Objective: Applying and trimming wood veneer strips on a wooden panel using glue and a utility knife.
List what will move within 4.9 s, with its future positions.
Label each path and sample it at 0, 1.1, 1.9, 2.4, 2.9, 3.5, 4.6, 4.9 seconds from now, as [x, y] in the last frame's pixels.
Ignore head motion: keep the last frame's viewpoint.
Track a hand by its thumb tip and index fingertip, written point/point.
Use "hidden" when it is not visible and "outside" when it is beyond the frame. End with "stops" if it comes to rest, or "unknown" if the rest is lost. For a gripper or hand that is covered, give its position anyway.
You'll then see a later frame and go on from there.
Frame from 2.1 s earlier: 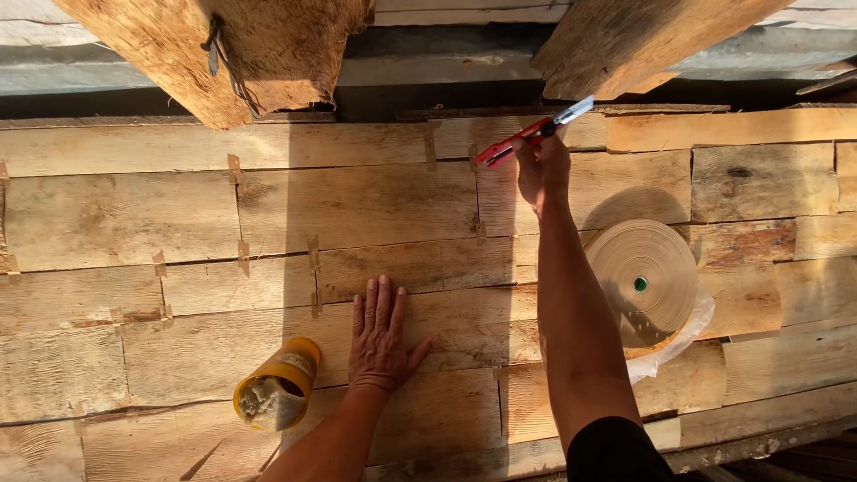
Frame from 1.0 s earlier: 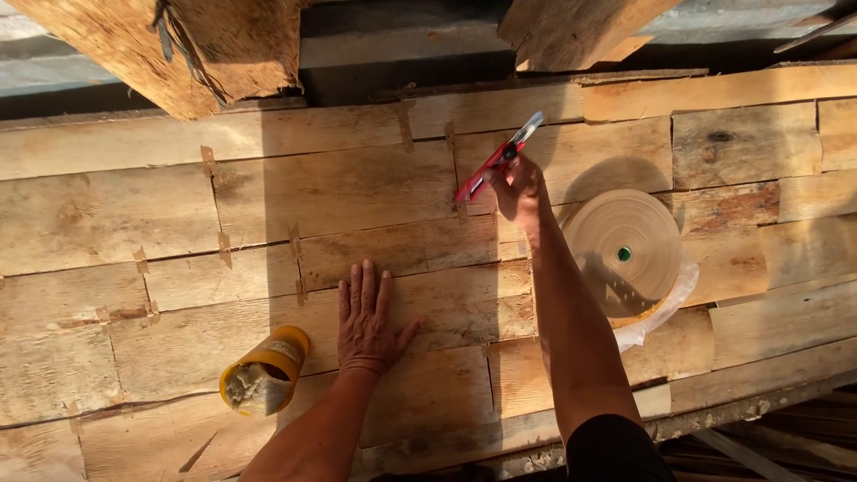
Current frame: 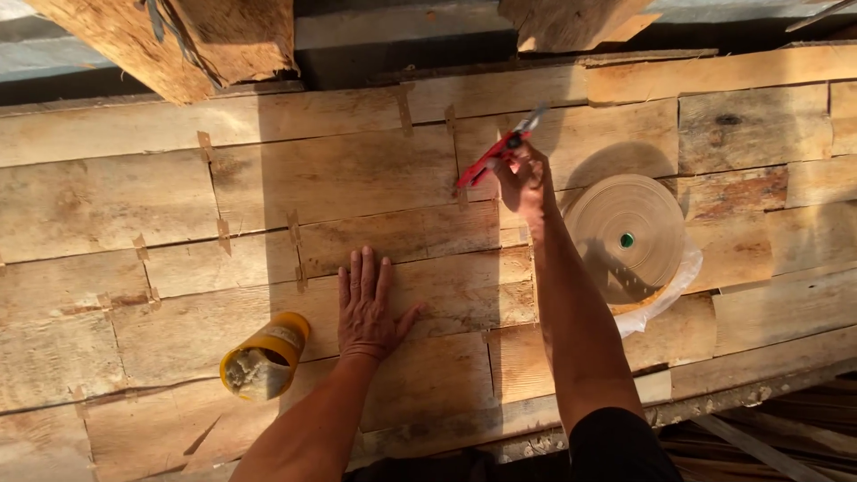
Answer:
red utility knife: [502, 147] [532, 164] [437, 187] [329, 311] [376, 259] [316, 190] [316, 175] [313, 175]
yellow cup with sponge: [265, 357] [265, 357] [265, 357] [265, 357] [269, 338] [235, 359] stops
left hand: [420, 302]/[383, 254] [423, 305]/[388, 255] [430, 316]/[389, 260] [354, 428]/[340, 414] [294, 340]/[233, 313] [221, 377]/[167, 323] [191, 322]/[145, 279] [186, 321]/[147, 280]
right hand: [491, 154]/[492, 158] [523, 176]/[529, 179] [420, 191]/[433, 192] [306, 338]/[307, 314] [365, 255]/[348, 260] [297, 213]/[305, 210] [295, 194]/[301, 192] [290, 192]/[296, 192]

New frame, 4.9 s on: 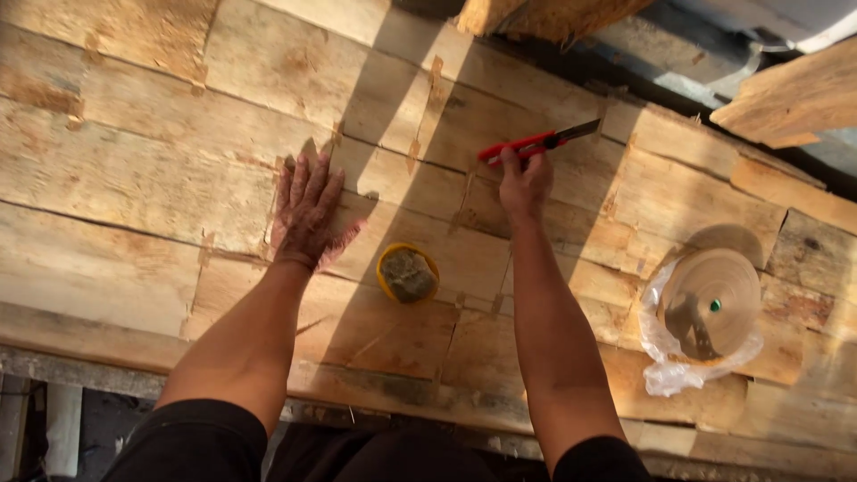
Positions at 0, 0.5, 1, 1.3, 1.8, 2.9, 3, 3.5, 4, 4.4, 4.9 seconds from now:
red utility knife: [538, 142] [513, 128] [458, 111] [486, 61] [475, 47] [294, 248] [290, 235] [302, 218] [229, 225] [230, 225] [215, 280]
left hand: [364, 220]/[340, 166] [362, 222]/[337, 166] [359, 219]/[335, 163] [359, 216]/[333, 163] [356, 213]/[327, 158] [206, 342]/[192, 292] [210, 349]/[195, 298] [186, 369]/[176, 320] [172, 383]/[165, 332] [167, 382]/[165, 336] [152, 379]/[153, 346]
right hand: [508, 147]/[507, 150] [483, 137]/[488, 138] [437, 124]/[439, 124] [453, 67]/[455, 67] [446, 51]/[456, 49] [264, 255]/[271, 254] [264, 243]/[273, 243] [264, 230]/[276, 229] [196, 247]/[208, 244] [202, 235]/[213, 234] [185, 306]/[193, 303]

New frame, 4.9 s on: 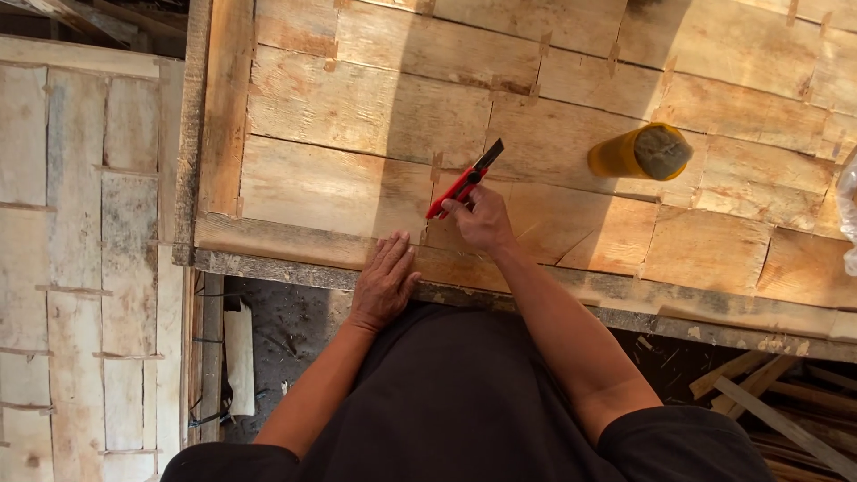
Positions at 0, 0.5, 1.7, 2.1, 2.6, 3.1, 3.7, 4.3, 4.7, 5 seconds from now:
red utility knife: [466, 181] [461, 225] [571, 252] [654, 256] [702, 252] [723, 194] [716, 186] [721, 184] [717, 180] [712, 192]
left hand: [420, 271]/[412, 246] [424, 277]/[416, 250] [499, 302]/[500, 255] [507, 302]/[504, 258] [569, 303]/[570, 254] [616, 289]/[617, 241] [616, 284]/[616, 236] stops
right hand: [443, 206]/[444, 205] [448, 241]/[453, 238] [541, 261]/[546, 258] [620, 249]/[618, 253] [671, 254]/[678, 255] [691, 199]/[694, 202] [688, 194]/[689, 194] [692, 188]/[696, 189] [688, 186]/[692, 191] [686, 205]/[687, 201]

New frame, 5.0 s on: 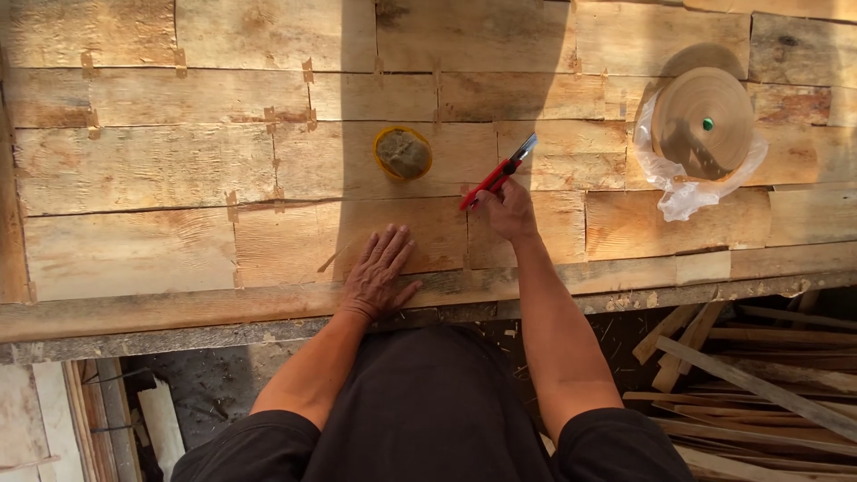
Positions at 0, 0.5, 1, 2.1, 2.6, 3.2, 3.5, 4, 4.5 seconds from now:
red utility knife: [498, 174] [492, 173] [562, 142] [533, 144] [530, 146] [554, 100] [539, 91] [524, 77] [493, 70]
left hand: [420, 281]/[410, 236] [420, 281]/[411, 237] [421, 279]/[412, 238] [425, 274]/[414, 232] [416, 260]/[399, 222] [416, 261]/[401, 223] [416, 261]/[400, 222] [418, 264]/[400, 225] [416, 266]/[398, 230]
right hand: [479, 192]/[482, 187] [475, 194]/[475, 190] [535, 147]/[539, 150] [515, 165]/[518, 161] [520, 171]/[519, 165] [528, 113]/[535, 112] [516, 109]/[523, 104] [499, 90]/[503, 93] [470, 83]/[474, 81]

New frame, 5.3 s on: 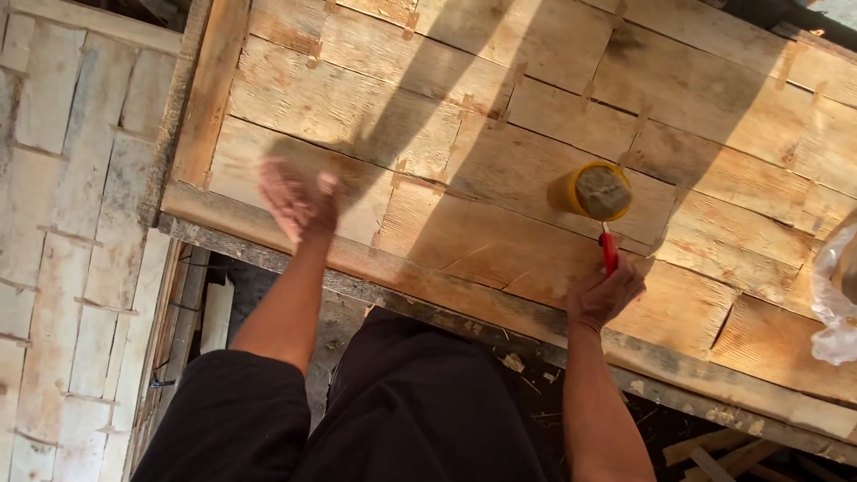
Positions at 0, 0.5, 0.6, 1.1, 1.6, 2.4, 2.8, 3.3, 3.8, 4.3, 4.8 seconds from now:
red utility knife: [609, 250] [605, 247] [603, 248] [607, 246] [605, 244] [609, 267] [608, 269] [596, 263] [604, 276] stops
left hand: [363, 181]/[326, 148] [363, 131]/[337, 90] [313, 111]/[269, 83] [330, 93]/[269, 59] [319, 78]/[270, 41] [426, 84]/[382, 38] [442, 149]/[414, 78] outside [454, 30]/outside [431, 19]/outside outside
right hand: [609, 259]/[620, 251] [605, 260]/[615, 252] [604, 259]/[612, 250] [607, 255]/[614, 250] [600, 255]/[610, 248] [607, 274]/[618, 267] [608, 273]/[618, 268] [587, 271]/[604, 260] [597, 279]/[613, 269] [596, 274]/[614, 264] [601, 273]/[615, 265]

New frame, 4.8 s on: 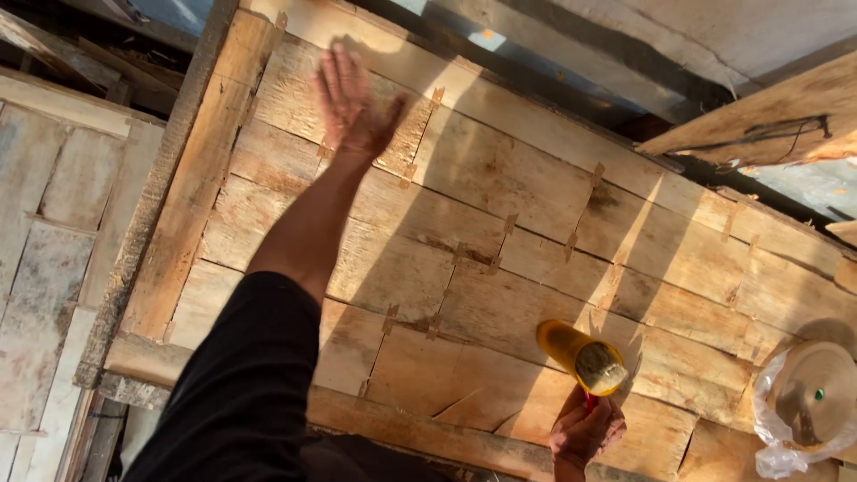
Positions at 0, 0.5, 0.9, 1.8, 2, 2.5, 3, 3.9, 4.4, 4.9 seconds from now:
left hand: [404, 90]/[344, 49] [354, 61]/[300, 21] [446, 151]/[445, 81] [571, 237]/[588, 186] [577, 214]/[578, 155] [533, 249]/[533, 188] [508, 291]/[514, 234] [518, 309]/[533, 251] [445, 229]/[406, 180] [414, 218]/[397, 181]
right hand: [585, 398]/[596, 390] [590, 400]/[595, 399] [592, 404]/[598, 411] [594, 408]/[607, 398] [594, 409]/[607, 399] [589, 399]/[605, 389] stops

